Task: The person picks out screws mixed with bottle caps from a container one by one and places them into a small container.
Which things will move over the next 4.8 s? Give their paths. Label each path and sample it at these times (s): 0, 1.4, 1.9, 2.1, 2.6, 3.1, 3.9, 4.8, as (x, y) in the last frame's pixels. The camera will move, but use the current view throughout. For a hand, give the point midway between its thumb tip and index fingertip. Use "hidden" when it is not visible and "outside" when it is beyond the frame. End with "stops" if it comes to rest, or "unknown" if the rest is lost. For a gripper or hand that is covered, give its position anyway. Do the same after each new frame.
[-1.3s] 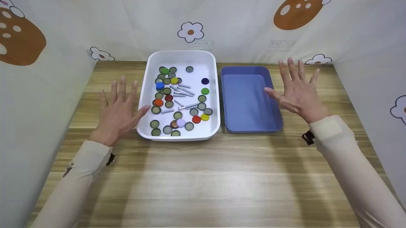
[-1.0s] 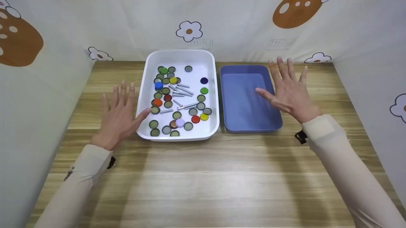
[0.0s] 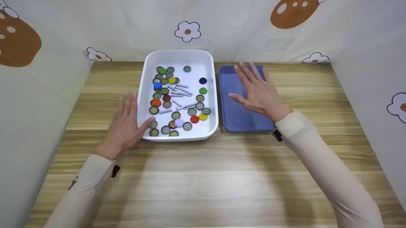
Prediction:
left hand: (141, 108) (143, 117) (142, 119) (143, 119) (144, 118) (145, 118) (143, 118) (142, 118)

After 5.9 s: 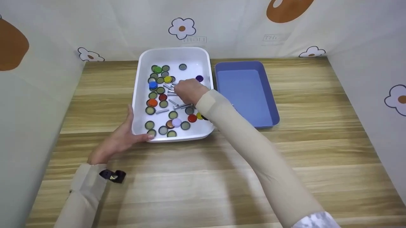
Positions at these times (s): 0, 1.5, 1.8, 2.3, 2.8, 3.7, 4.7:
long silver screw: (182, 106) (182, 107) (181, 103) (175, 92) (181, 84) (206, 65) (227, 70)
right hand: (180, 98) (183, 96) (184, 97) (183, 92) (188, 84) (213, 67) (233, 71)

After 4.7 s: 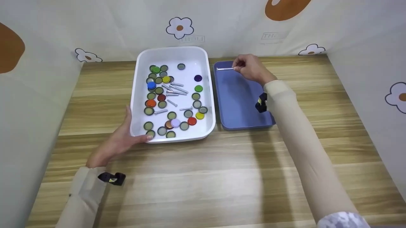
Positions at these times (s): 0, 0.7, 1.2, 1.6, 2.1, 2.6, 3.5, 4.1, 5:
long silver screw: (226, 69) (233, 76) (231, 78) (233, 76) (236, 76) (235, 75) (237, 71) stops
right hand: (232, 70) (240, 76) (237, 77) (238, 76) (241, 77) (242, 76) (244, 74) (226, 72) (196, 82)

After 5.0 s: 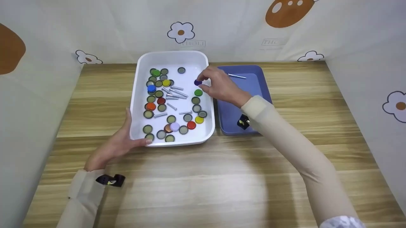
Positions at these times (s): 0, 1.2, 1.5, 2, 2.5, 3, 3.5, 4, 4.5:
right hand: (196, 86) (176, 95) (177, 99) (177, 103) (183, 112) (187, 114) (184, 109) (182, 109) (179, 106)

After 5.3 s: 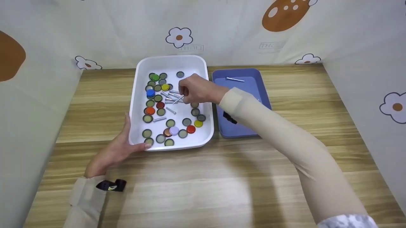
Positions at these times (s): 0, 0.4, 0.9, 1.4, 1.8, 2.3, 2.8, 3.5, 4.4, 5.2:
short thin silver screw: (178, 100) (184, 92) (199, 79) (218, 77) (222, 81) (228, 85) (233, 85) (233, 84) (233, 82) hidden
right hand: (181, 100) (188, 93) (203, 83) (222, 81) (226, 85) (231, 88) (235, 88) (237, 84) (238, 83) (226, 79)

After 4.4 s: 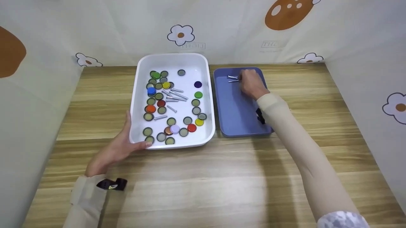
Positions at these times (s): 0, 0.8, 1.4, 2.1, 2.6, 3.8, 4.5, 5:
right hand: (240, 82) (227, 78) (211, 79) (188, 77) (176, 76) (172, 81) (177, 87) (180, 89)

